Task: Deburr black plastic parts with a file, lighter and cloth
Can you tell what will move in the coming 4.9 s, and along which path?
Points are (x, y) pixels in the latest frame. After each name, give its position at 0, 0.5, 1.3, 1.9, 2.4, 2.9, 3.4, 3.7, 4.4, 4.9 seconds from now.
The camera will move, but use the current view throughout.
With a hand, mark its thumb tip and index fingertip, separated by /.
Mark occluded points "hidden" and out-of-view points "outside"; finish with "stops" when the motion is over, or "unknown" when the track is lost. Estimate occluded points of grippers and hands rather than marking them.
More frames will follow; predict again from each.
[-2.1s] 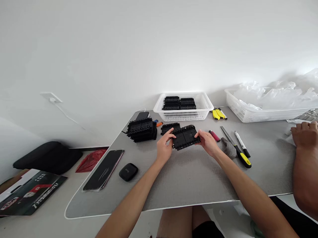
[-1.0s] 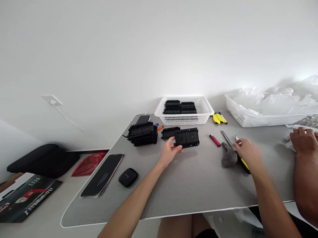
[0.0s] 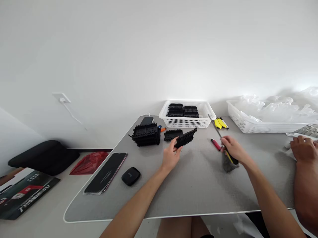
black plastic tray part: (185, 138) (197, 148) (195, 147) (191, 145) (191, 149) (190, 144) (191, 151) (193, 147) stops
metal file with yellow and black handle: (221, 138) (210, 142) (211, 140) (207, 142) (210, 140) (210, 142) (209, 143) (214, 141) stops
left hand: (183, 147)/(179, 138) (187, 155)/(192, 151) (192, 153)/(189, 146) (191, 152)/(187, 146) (188, 149)/(186, 145) (188, 150)/(183, 149) (183, 153)/(186, 153) (185, 151)/(186, 142) (188, 147)/(188, 143) (195, 155)/(186, 141)
right hand: (222, 139)/(221, 142) (202, 143)/(207, 146) (203, 144)/(208, 145) (199, 149)/(205, 146) (202, 145)/(208, 144) (205, 142)/(208, 146) (202, 146)/(207, 145) (206, 143)/(211, 143) (206, 142)/(213, 144) (204, 143)/(211, 146)

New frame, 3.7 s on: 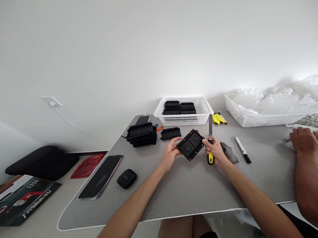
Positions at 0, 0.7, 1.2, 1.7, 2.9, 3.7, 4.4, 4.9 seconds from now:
black plastic tray part: (190, 145) (191, 141) (189, 143) (189, 143) (180, 139) (183, 141) (182, 139) (186, 142)
metal file with yellow and black handle: (211, 138) (213, 137) (211, 140) (211, 138) (205, 138) (199, 140) (194, 145) (198, 143)
left hand: (182, 149)/(183, 139) (185, 145)/(185, 141) (192, 153)/(183, 138) (193, 152)/(185, 143) (182, 145)/(174, 139) (184, 147)/(177, 139) stops
right hand: (203, 140)/(208, 139) (203, 139)/(210, 140) (202, 140)/(208, 142) (202, 141)/(209, 141) (207, 145)/(205, 141) (203, 143)/(206, 151) (200, 147)/(204, 153) (205, 145)/(209, 150)

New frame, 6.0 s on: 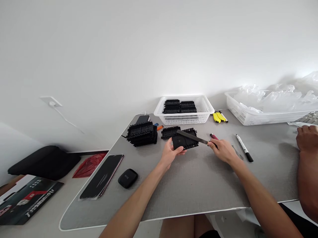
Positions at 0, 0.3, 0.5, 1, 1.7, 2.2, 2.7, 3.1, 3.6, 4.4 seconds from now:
metal file with yellow and black handle: (201, 140) (205, 139) (197, 141) (196, 141) (205, 138) (207, 136) (207, 135) (206, 135) (202, 136) (203, 136)

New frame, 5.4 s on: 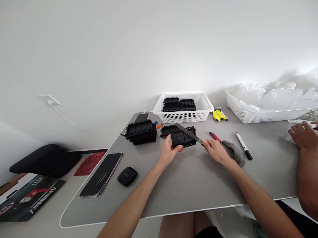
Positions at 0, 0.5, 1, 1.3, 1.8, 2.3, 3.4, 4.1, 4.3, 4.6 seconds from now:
metal file with yellow and black handle: (196, 138) (198, 137) (196, 140) (193, 141) (194, 142) (198, 140) (198, 140) (206, 136) (198, 140) (202, 137)
right hand: (204, 141)/(209, 150) (204, 141)/(209, 150) (202, 143)/(207, 151) (200, 145)/(205, 153) (202, 144)/(206, 150) (205, 142)/(209, 148) (206, 142)/(209, 148) (210, 139)/(212, 144) (206, 142)/(209, 147) (208, 140)/(210, 146)

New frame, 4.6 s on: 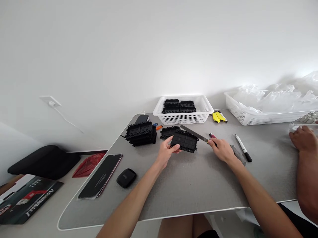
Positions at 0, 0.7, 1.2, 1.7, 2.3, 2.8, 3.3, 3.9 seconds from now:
metal file with yellow and black handle: (202, 138) (202, 138) (200, 136) (201, 138) (196, 141) (197, 140) (200, 138) (201, 135)
left hand: (181, 145)/(178, 136) (181, 145)/(178, 136) (182, 145)/(178, 136) (183, 145)/(178, 136) (183, 146)/(179, 136) (182, 145)/(178, 136) (181, 145)/(177, 136) (189, 152)/(183, 140)
right hand: (208, 141)/(210, 147) (207, 141)/(210, 148) (206, 140)/(209, 148) (206, 141)/(209, 148) (203, 143)/(206, 149) (205, 142)/(208, 149) (207, 141)/(210, 148) (196, 145)/(200, 148)

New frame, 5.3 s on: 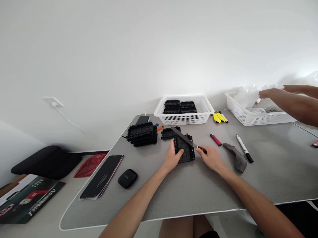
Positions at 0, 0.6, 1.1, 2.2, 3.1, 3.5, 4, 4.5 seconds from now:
black plastic tray part: (184, 149) (182, 147) (183, 147) (178, 145) (178, 145) (178, 144) (178, 143) (187, 144)
metal file with yellow and black handle: (191, 143) (193, 142) (191, 145) (190, 145) (192, 145) (191, 146) (192, 140) (204, 135)
left hand: (184, 148)/(179, 138) (182, 147)/(176, 137) (181, 147)/(174, 136) (177, 144)/(173, 136) (177, 144)/(171, 136) (176, 144)/(171, 136) (177, 143)/(172, 137) (187, 150)/(185, 142)
right hand: (197, 149)/(199, 155) (198, 149)/(200, 156) (197, 149)/(200, 158) (196, 151)/(200, 158) (196, 150)/(199, 158) (196, 148)/(194, 158) (196, 147)/(195, 154) (198, 147)/(202, 146)

